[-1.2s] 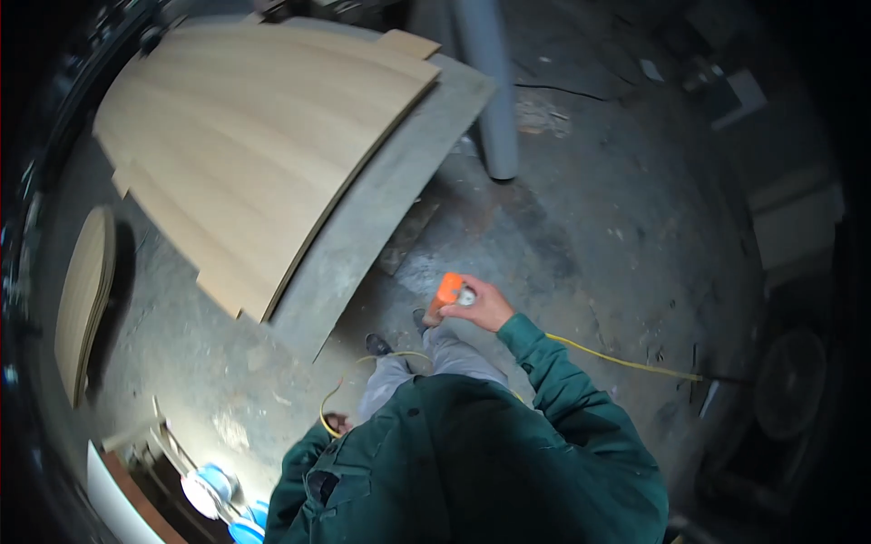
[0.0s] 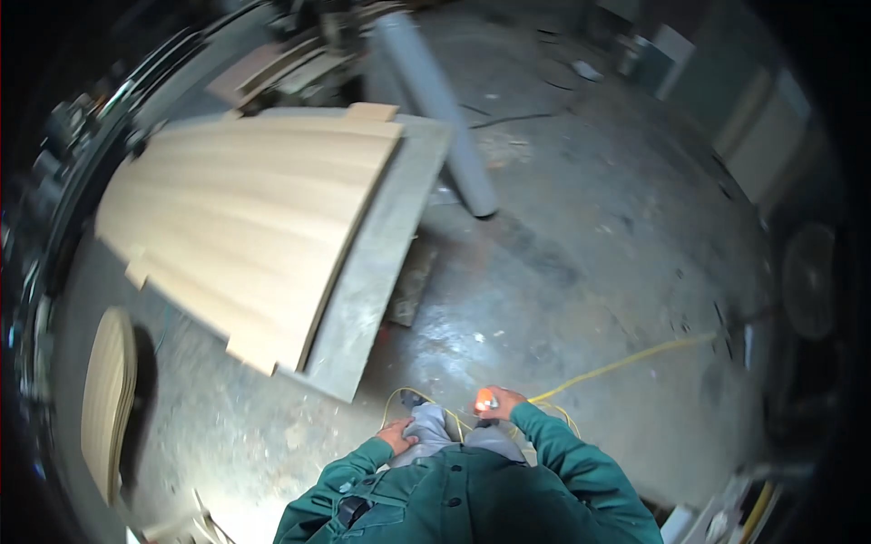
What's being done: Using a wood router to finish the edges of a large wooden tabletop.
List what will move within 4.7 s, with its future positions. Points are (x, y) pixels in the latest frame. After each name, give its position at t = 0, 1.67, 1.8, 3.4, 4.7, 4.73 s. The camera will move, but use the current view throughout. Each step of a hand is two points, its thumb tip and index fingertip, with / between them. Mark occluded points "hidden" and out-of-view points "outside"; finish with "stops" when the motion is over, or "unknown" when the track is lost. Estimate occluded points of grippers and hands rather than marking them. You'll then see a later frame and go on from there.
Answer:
orange power strip with yellow cord: (485, 401) (489, 376) (488, 376) (515, 362) stops
left hand: (418, 440)/(412, 418) (373, 350)/(371, 326) (370, 351)/(367, 329) (370, 342)/(372, 319) (526, 404)/(528, 392) (522, 409)/(523, 397)
right hand: (481, 418)/(485, 390) (483, 385)/(491, 370) (486, 382)/(493, 368) (519, 479)/(523, 474) (545, 484)/(541, 481) (547, 484)/(544, 480)

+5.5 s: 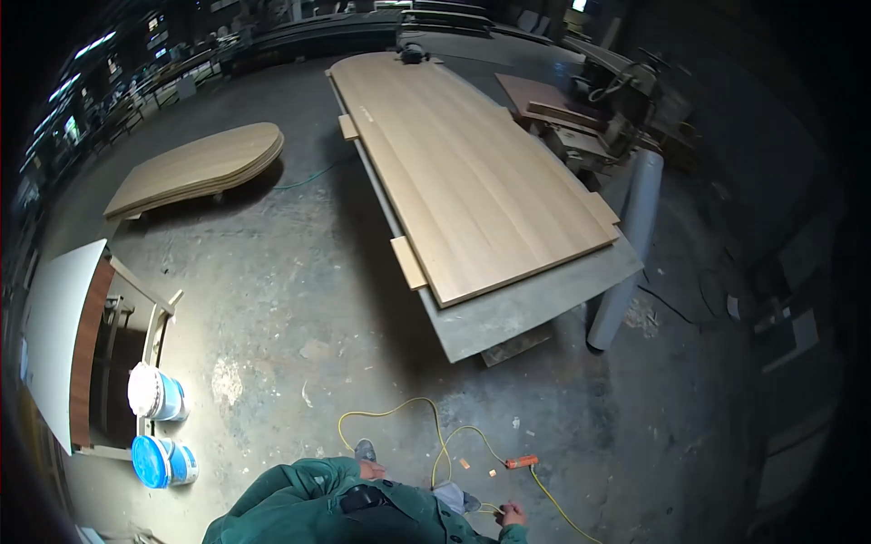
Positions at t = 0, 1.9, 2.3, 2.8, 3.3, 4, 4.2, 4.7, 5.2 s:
left hand: (379, 483)/(384, 476) (246, 203)/(247, 207) (261, 176)/(261, 180) (255, 142)/(256, 143) (266, 126)/(267, 128) (294, 98)/(296, 99) (305, 88)/(306, 91) (318, 83)/(319, 85) (336, 74)/(337, 77)
right hand: (502, 507)/(507, 501) (289, 139)/(289, 140) (292, 96)/(292, 97) (301, 77)/(304, 75) (338, 69)/(346, 67) (353, 63)/(363, 61) (356, 63)/(366, 61) unknown

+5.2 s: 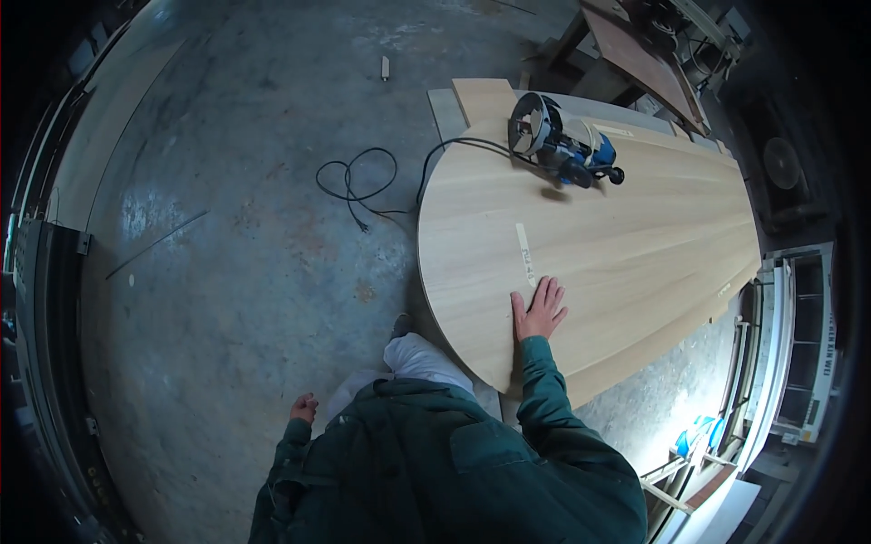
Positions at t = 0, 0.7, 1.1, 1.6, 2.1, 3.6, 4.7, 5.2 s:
black router power cord: (374, 209) (374, 209) (384, 239) (310, 251) (321, 261) (339, 245) (405, 187) (405, 187)
left hand: (314, 398)/(313, 392) (409, 207)/(408, 181) (399, 228)/(399, 229) (310, 240)/(307, 242) (321, 250)/(318, 251) (318, 264)/(321, 259) (444, 161)/(459, 159) (443, 160)/(460, 166)
right hand: (511, 295)/(546, 278) (467, 215)/(490, 192) (474, 219)/(494, 196) (471, 221)/(493, 198) (471, 220)/(494, 197) (479, 208)/(509, 202) (474, 210)/(502, 202) (473, 208)/(501, 201)

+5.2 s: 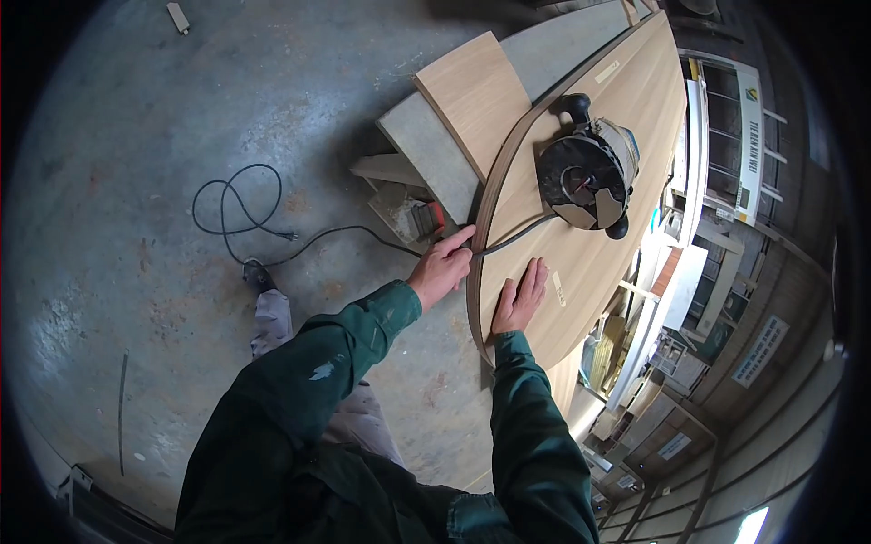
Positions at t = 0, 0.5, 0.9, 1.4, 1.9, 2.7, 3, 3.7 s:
left hand: (468, 256)/(473, 231) (459, 208)/(467, 196) (444, 91)/(420, 58) (440, 75)/(402, 66) (441, 79)/(406, 73) stops

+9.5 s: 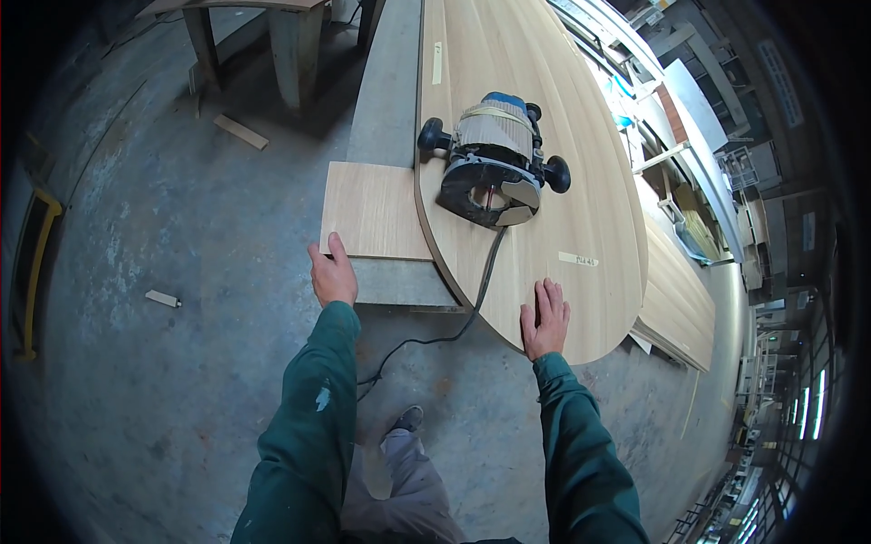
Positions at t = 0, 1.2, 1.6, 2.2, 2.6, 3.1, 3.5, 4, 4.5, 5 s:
left hand: (334, 235)/(321, 244) (334, 235)/(323, 246) (334, 234)/(321, 244) (335, 234)/(318, 244) (334, 234)/(322, 245) (335, 235)/(321, 244) (335, 234)/(324, 244) (335, 234)/(323, 243) (333, 233)/(323, 244) (327, 232)/(301, 242)

